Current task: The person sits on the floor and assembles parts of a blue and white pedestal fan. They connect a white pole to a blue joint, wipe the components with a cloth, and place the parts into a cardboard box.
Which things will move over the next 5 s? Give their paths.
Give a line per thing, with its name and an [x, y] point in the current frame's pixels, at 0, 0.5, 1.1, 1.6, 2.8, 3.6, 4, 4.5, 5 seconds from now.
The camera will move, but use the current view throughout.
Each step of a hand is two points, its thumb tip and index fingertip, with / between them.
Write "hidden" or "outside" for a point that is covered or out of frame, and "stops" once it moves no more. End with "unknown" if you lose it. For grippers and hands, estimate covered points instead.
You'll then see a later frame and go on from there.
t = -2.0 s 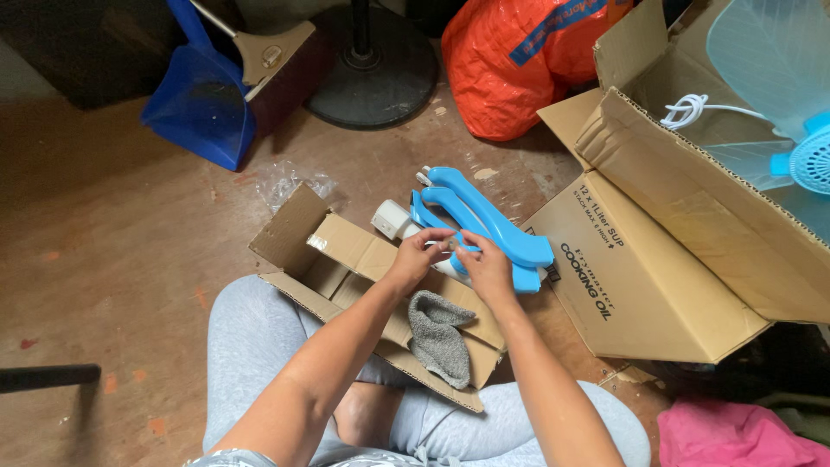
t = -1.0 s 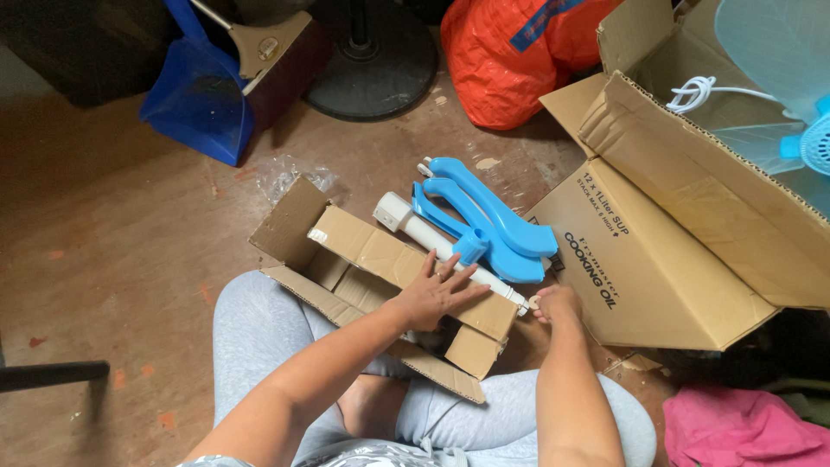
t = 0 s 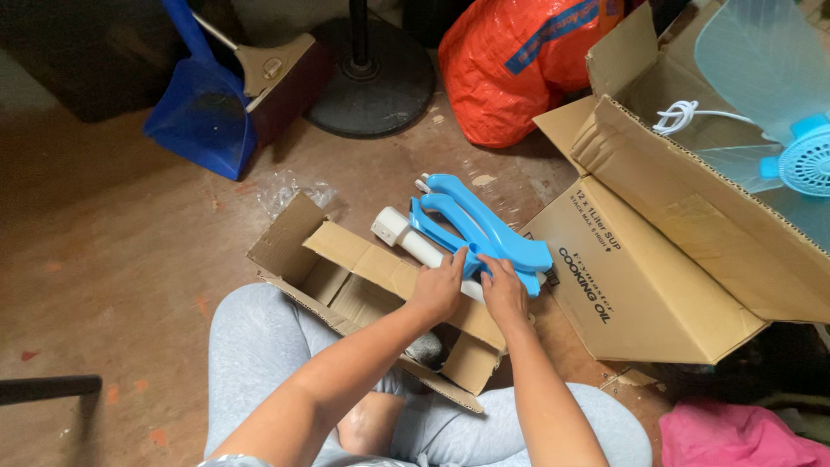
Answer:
white plastic pole: [431, 256] [436, 235] [455, 236] [480, 51] outside [571, 11] outside outside [514, 16]
curved blue fan leg: [492, 224] [492, 224] [492, 224] [492, 224] [492, 224] [509, 243] [520, 219] [542, 220] [512, 234]
small blue joint collar: [472, 263] [473, 267] [501, 236] [511, 231] [482, 285] stops
left hand: [455, 286]/[461, 249] [441, 266]/[444, 250] [436, 275]/[444, 259] [451, 230]/[452, 205] [492, 223]/[482, 175] [479, 211]/[473, 165] [493, 211]/[485, 163] [494, 183]/[479, 138] [490, 172]/[464, 123]
right hand: [482, 274]/[481, 256] [470, 268]/[484, 262] [511, 243]/[526, 233] [513, 243]/[526, 229] [462, 251]/[484, 217] [531, 249]/[542, 280] [537, 220]/[558, 222] [534, 213]/[568, 180] [501, 241]/[516, 206]

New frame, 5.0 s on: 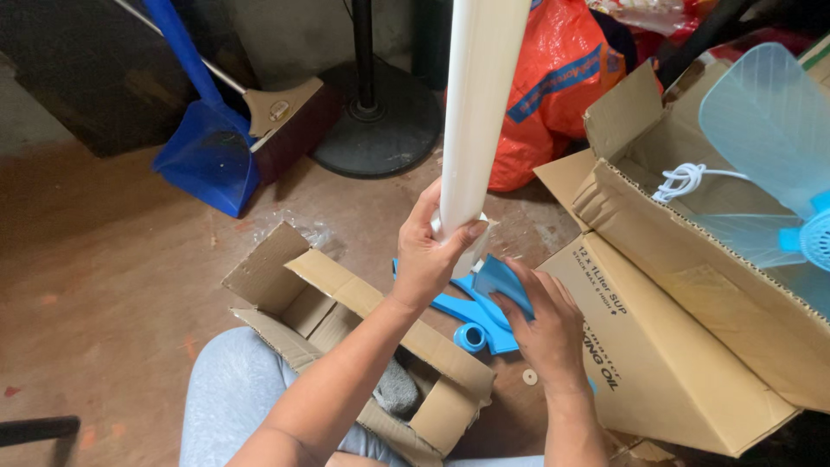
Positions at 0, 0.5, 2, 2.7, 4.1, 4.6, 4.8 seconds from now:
white plastic pole: [477, 110] [453, 122] [536, 114] [544, 146] [554, 67] [543, 0] [546, 14]
curved blue fan leg: [506, 285] [503, 300] [509, 299] [507, 315] [462, 236] [419, 228] [404, 238]
curved blue fan leg: [489, 309] [489, 309] [489, 309] [489, 309] [489, 309] [485, 279] [496, 279]
left hand: [482, 225]/[457, 176] [476, 232]/[450, 187] [491, 246]/[480, 192] [488, 261]/[481, 209] [518, 168]/[484, 108] [513, 169]/[519, 83] [502, 193]/[524, 100]
right hand: [494, 293]/[509, 258] [493, 300]/[508, 267] [494, 286]/[515, 257] [492, 294]/[511, 257] [518, 260]/[532, 238] [538, 319]/[533, 285] [545, 317]/[537, 285]

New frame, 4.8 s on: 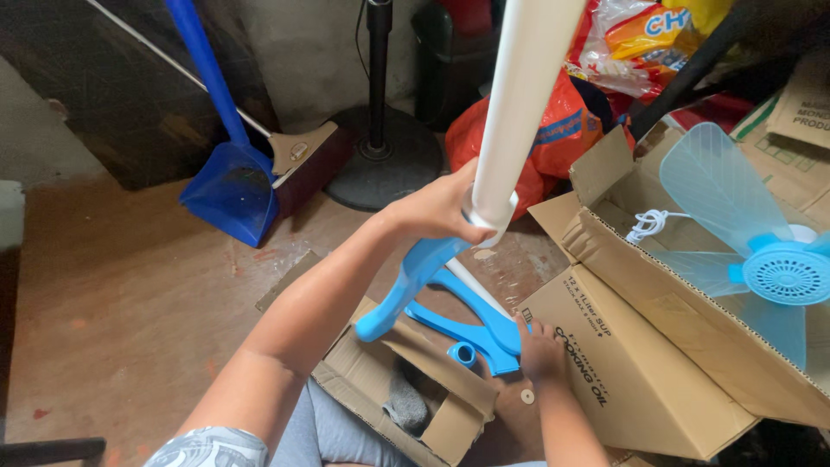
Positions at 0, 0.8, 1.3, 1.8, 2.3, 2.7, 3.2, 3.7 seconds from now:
white plastic pole: [521, 104] [521, 160] [529, 170] [536, 168] [558, 140] [550, 134] [546, 140] [530, 146]
curved blue fan leg: [412, 276] [391, 315] [398, 340] [396, 338] [405, 325] [410, 318] stops
curved blue fan leg: [484, 309] [525, 300] [555, 340] [537, 346] [558, 355] [553, 343] [550, 341] [546, 335]
left hand: [488, 238]/[506, 164] [472, 291]/[500, 238] [485, 312]/[521, 253] [487, 312]/[521, 252] [495, 301]/[524, 256] [496, 291]/[525, 248] stops
right hand: [528, 344]/[520, 314] [547, 309]/[580, 270] [630, 310]/[602, 269] [549, 317]/[575, 283] [534, 322]/[549, 293] [525, 320]/[540, 292] [523, 320]/[539, 293] [518, 319]/[535, 295]

